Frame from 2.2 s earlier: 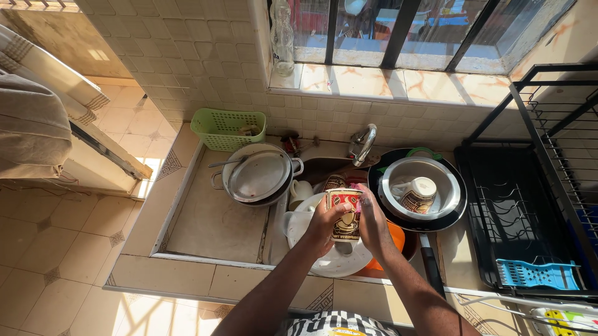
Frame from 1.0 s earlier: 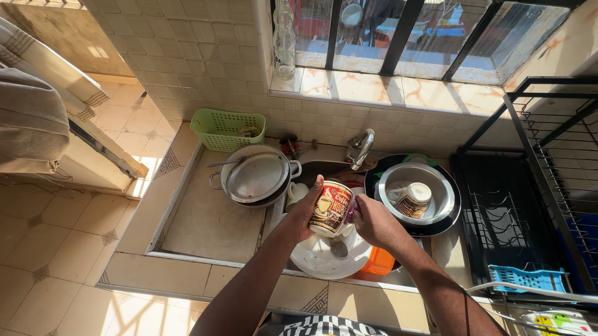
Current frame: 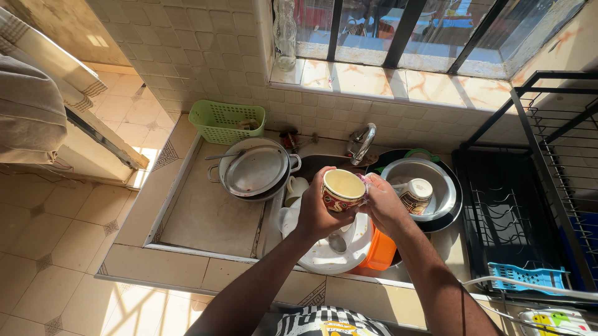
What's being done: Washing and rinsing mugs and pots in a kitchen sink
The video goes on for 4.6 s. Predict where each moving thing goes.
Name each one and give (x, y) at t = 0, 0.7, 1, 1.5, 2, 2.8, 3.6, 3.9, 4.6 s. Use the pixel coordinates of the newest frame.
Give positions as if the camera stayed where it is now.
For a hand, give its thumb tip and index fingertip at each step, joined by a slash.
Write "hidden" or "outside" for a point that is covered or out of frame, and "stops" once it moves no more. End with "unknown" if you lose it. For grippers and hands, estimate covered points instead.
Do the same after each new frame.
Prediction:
cream mug with red and brown coffee print: (343, 191) (339, 188) (346, 193) (342, 192) (326, 187) (341, 189) (362, 193) (352, 193) (344, 197)
pink scrubbing cloth: (363, 189) (363, 185) (370, 183) (367, 184) (354, 191) (357, 217) hidden hidden (372, 199)
left hand: (357, 212)/(334, 167) (353, 203)/(331, 168) (360, 213)/(336, 167) (358, 211)/(329, 169) (347, 195)/(311, 168) (356, 201)/(336, 167) (372, 219)/(359, 171) (367, 208)/(345, 172) (350, 191)/(340, 176)
right hand: (362, 178)/(354, 183) (358, 177)/(356, 183) (366, 179)/(361, 181) (372, 182)/(364, 185) (356, 199)/(347, 201) (356, 195)/(356, 217) (370, 203)/(358, 216) (364, 199)/(350, 206) (392, 192)/(370, 205)

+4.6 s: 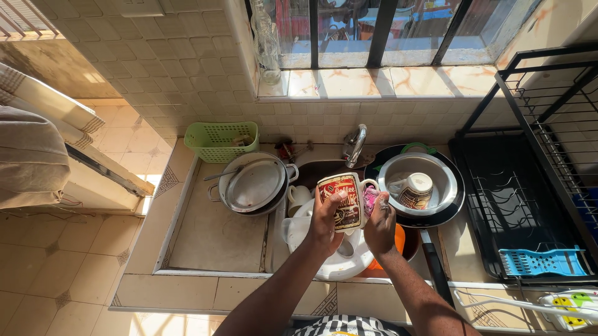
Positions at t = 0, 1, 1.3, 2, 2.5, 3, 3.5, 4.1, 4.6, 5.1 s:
cream mug with red and brown coffee print: (341, 201) (334, 195) (327, 193) (322, 193) (331, 199) (343, 214) (330, 199) (333, 206) (331, 200) (344, 208)
pink scrubbing cloth: (371, 199) (364, 192) (352, 199) (359, 205) (339, 206) (338, 207) (337, 209) (341, 191) (334, 216) (356, 199)
left hand: (346, 194)/(336, 180) (343, 185)/(324, 176) (332, 183)/(313, 175) (324, 184)/(308, 177) (324, 187)/(323, 182) (330, 195)/(350, 194) (320, 188)/(338, 184) (320, 181)/(341, 179) (318, 185)/(338, 184) (334, 188)/(344, 179)
right hand: (390, 189)/(371, 205) (371, 182)/(360, 209) (353, 191)/(347, 216) (360, 205)/(361, 206) (333, 208)/(347, 173) (350, 188)/(353, 190) (339, 217)/(348, 175) (334, 185)/(331, 176) (334, 211)/(345, 178) (344, 194)/(346, 183)

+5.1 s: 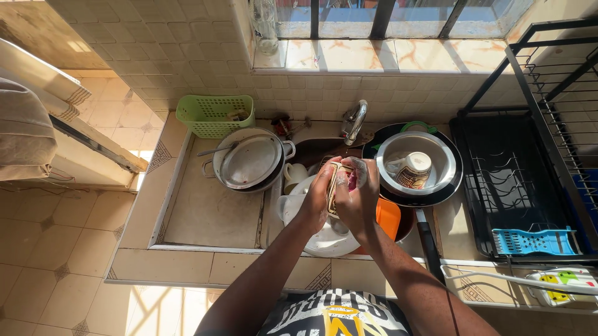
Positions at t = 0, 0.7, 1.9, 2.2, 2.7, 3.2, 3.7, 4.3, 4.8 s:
cream mug with red and brown coffee print: (340, 189) (340, 194) (337, 191) (339, 197) (330, 189) (326, 188) (330, 192) (326, 188) (321, 185)
pink scrubbing cloth: (352, 180) hidden (349, 181) (347, 181) (342, 181) (346, 187) (350, 193) (346, 203) (341, 212)
left hand: (330, 169)/(341, 159) (327, 176)/(343, 176) (345, 195)/(333, 200) (328, 173)/(331, 168) (321, 173)/(324, 165) (323, 174)/(325, 169) (303, 177)/(310, 180) (335, 180)/(313, 167) (340, 187)/(308, 185)
right hand: (341, 175)/(342, 163) (362, 153)/(353, 174) (348, 165)/(347, 190) (351, 170)/(350, 160) (335, 192)/(348, 157) (333, 198)/(332, 175) (343, 178)/(327, 175) (339, 185)/(336, 174) (347, 197)/(335, 185)

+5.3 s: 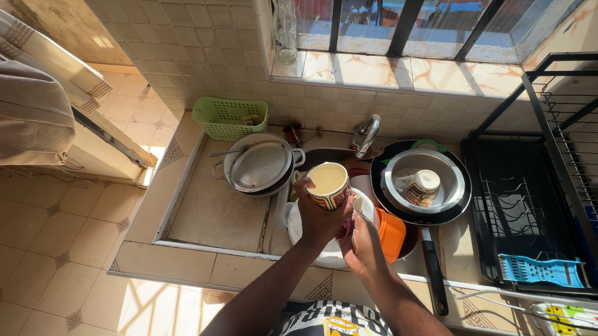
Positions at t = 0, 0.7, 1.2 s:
cream mug with red and brown coffee print: (330, 187) (341, 204) (363, 225)
pink scrubbing cloth: (345, 229) (356, 242) hidden
left hand: (350, 199)/(312, 185) (356, 224)/(323, 198) (373, 247)/(345, 224)
right hand: (347, 212)/(343, 209) (359, 222)/(344, 211) (356, 240)/(347, 220)

